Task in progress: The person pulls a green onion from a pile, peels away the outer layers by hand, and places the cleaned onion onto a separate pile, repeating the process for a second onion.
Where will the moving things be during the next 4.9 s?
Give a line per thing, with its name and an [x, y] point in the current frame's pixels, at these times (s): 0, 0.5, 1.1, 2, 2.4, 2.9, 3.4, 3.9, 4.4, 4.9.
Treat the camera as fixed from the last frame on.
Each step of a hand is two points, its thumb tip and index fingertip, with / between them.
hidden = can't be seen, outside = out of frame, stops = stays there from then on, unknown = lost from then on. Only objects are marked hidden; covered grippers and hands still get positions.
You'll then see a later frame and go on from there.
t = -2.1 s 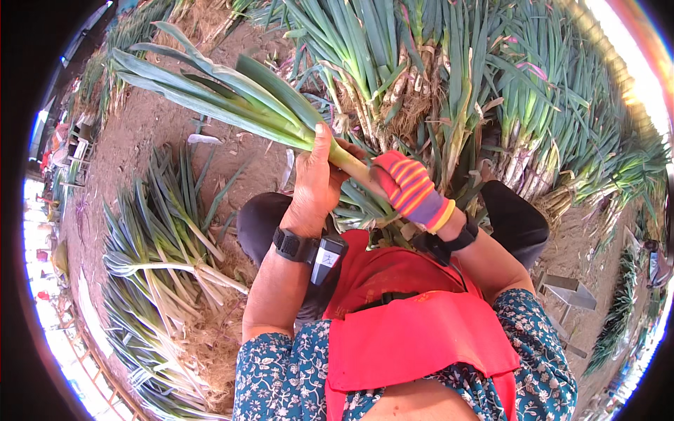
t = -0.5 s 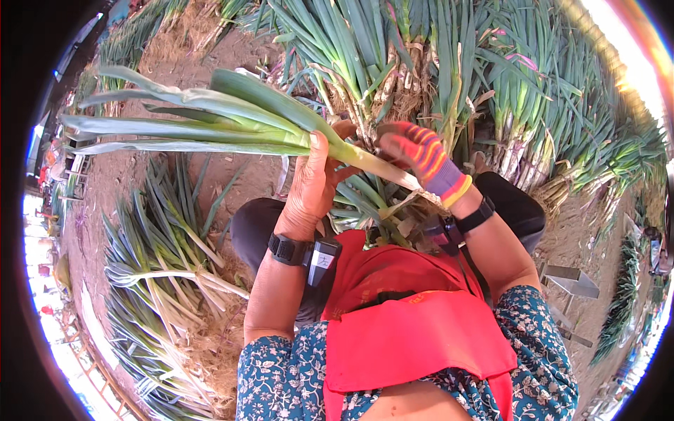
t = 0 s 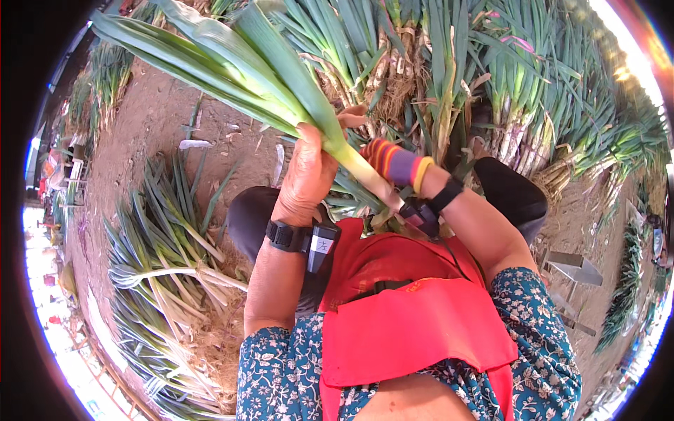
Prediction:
large green onion with straight white stalk: [335, 143] [272, 147] [272, 127] [240, 157] [206, 185] [207, 191] [197, 207] [111, 301] hidden hidden
thick green onion with broad leaves: [445, 100] [445, 100] [445, 100] [445, 100] [445, 100] [445, 100] [445, 100] [454, 110] [454, 90] [390, 98]
left hand: [296, 123]/[349, 119] [211, 135]/[261, 134] [250, 94]/[268, 105] [215, 123]/[226, 143] [179, 155]/[191, 172] [174, 171]/[191, 182] [164, 188]/[176, 200] [118, 290]/[115, 290] [212, 162]/[211, 155] [354, 96]/[342, 81]
right hand: [361, 168]/[362, 168] [443, 189]/[445, 177] [350, 182]/[346, 178] [414, 197]/[412, 195] [445, 209]/[449, 209] [353, 207]/[343, 188] [416, 212]/[413, 196] [430, 159]/[445, 148] [419, 136]/[416, 134] [374, 134]/[370, 124]

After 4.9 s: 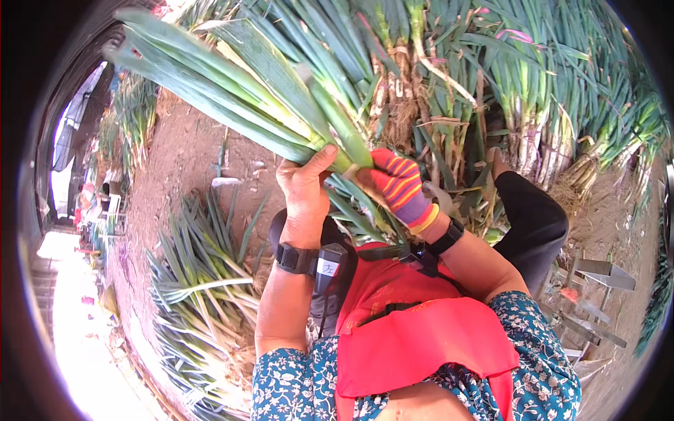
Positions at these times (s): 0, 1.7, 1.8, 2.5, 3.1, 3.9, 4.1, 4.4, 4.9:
thick green onion with broad leaves: [339, 160] [298, 173] [299, 173] [324, 201] [318, 205] [326, 212] [331, 208] [335, 198] [322, 194]
left hand: [332, 146]/[321, 131] [266, 175]/[279, 158] [270, 177]/[281, 161] [311, 201]/[308, 189] [318, 201]/[320, 192] [350, 206]/[348, 197] [345, 197]/[343, 190] [333, 189]/[331, 185] [246, 200]/[251, 174]
right hand: [362, 175]/[358, 165] [424, 213]/[424, 192] [419, 206]/[419, 182] [376, 174]/[372, 159] [340, 196]/[336, 186] [298, 174]/[302, 174] [332, 188]/[330, 191] [388, 213]/[389, 183] [385, 229]/[381, 213]

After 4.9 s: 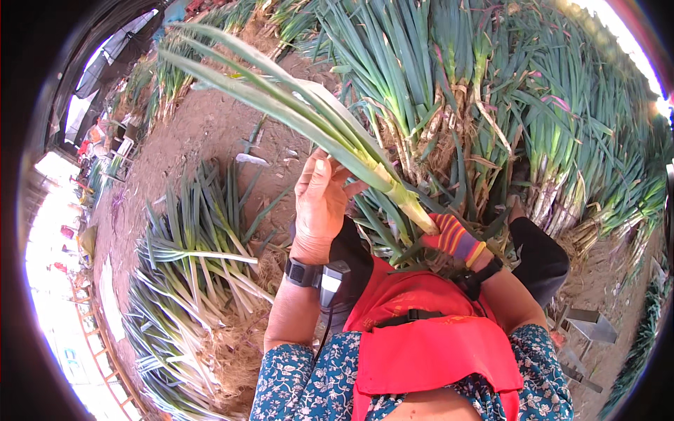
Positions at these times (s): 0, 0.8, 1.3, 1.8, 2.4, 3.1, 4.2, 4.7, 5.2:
thick green onion with broad leaves: [390, 186] [375, 194] [385, 186] [389, 160] [355, 194] [334, 216] [324, 212] outside hidden
left hand: [334, 163]/[339, 144] [330, 159]/[333, 156] [378, 198]/[381, 196] [366, 191]/[366, 173] [333, 158]/[349, 172] [320, 176]/[338, 190] [323, 187]/[334, 191] [398, 65]/[377, 45] [393, 161]/[397, 160]
right hand: [422, 238]/[420, 223] [421, 268]/[418, 261] [418, 233]/[423, 216] [433, 198]/[443, 183] [405, 221]/[404, 204] [377, 226]/[366, 209] [411, 245]/[414, 235] [421, 142]/[411, 131] [412, 239]/[409, 232]

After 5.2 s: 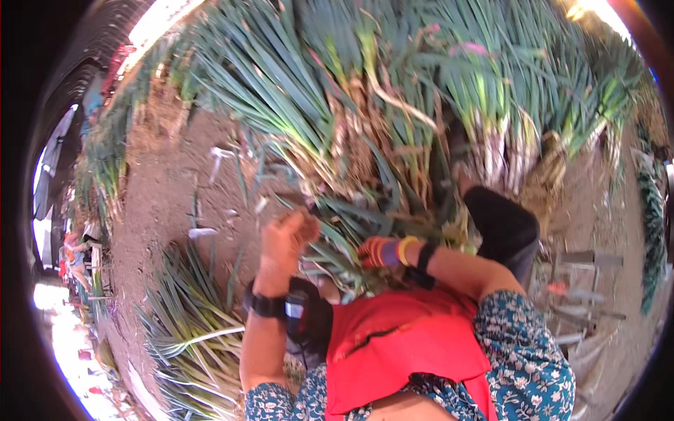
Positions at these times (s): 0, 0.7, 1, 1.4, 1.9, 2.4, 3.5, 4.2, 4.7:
thin small green onion: hidden [427, 180] [433, 172] [402, 164] [379, 243] [406, 217] hidden hidden hidden
green onion with long curved stalk: [373, 76] [373, 76] [373, 76] [373, 76] [373, 76] [379, 79] [320, 213] [352, 185] [310, 237]
left hand: [301, 219]/[307, 213] [343, 204]/[348, 206] [359, 202]/[363, 204] [394, 229]/[388, 217] [388, 282]/[372, 257] [387, 246]/[381, 236] [309, 236]/[317, 209] [379, 276]/[379, 273] [297, 248]/[303, 229]
right hand: [364, 266]/[360, 258] [424, 191]/[431, 186] [423, 189]/[426, 186] [401, 170]/[397, 175] [386, 282]/[390, 274] [394, 127]/[403, 115] [361, 274]/[359, 258] [374, 247]/[375, 229] [392, 237]/[392, 224]

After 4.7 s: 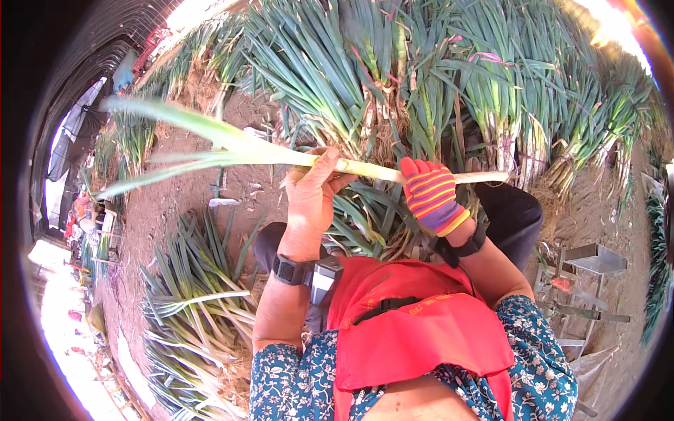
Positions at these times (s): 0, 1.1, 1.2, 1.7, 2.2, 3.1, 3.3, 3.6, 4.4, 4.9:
green onion with long curved stalk: [337, 164] [333, 200] [332, 199] [325, 197] [268, 199] [289, 210] [290, 209] [277, 210] [274, 222] [260, 218]
left hand: [328, 157]/[334, 148] [324, 187]/[348, 182] [317, 183]/[343, 180] [312, 186]/[327, 185] [258, 200]/[267, 198] [305, 208]/[315, 206] [311, 209]/[320, 205] [299, 213]/[311, 206] [273, 224]/[284, 214] [260, 217]/[271, 215]
right hand: [405, 182]/[406, 168] [417, 173]/[414, 161] [422, 172]/[419, 157] [362, 209]/[356, 191] [425, 186]/[433, 182] [352, 217]/[347, 207] [364, 216]/[358, 211] [363, 217]/[359, 209] [386, 200]/[387, 194] [347, 222]/[351, 199]

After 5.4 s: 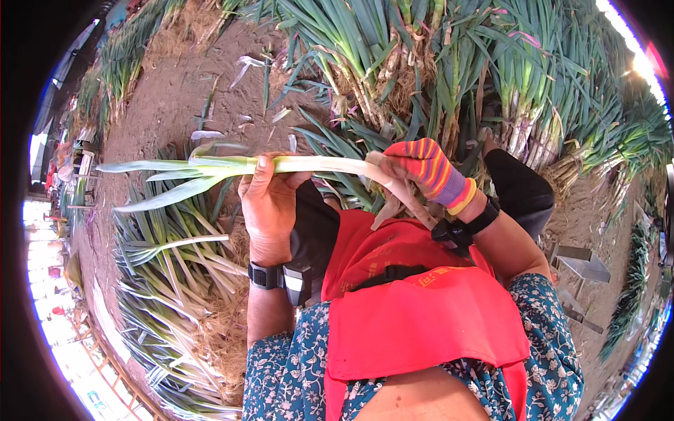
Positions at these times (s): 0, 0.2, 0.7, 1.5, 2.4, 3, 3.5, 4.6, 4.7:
green onion with long curved stalk: [279, 164] [277, 163] [250, 159] [244, 163] [257, 165] [204, 195] [120, 330] hidden hidden
left hand: [259, 159]/[279, 152] [249, 159]/[272, 152] [220, 160]/[230, 158] [267, 143]/[281, 145] [246, 162]/[260, 150] [244, 175]/[248, 169] [126, 315]/[127, 312] [398, 101]/[401, 103] [399, 100]/[403, 101]
right hand: [387, 164]/[380, 165] [389, 170]/[393, 169] [422, 159]/[431, 139] [374, 184]/[374, 176] [367, 176]/[365, 163] [419, 155]/[422, 153] [408, 167]/[414, 163] [406, 85]/[407, 85] [392, 97]/[393, 95]

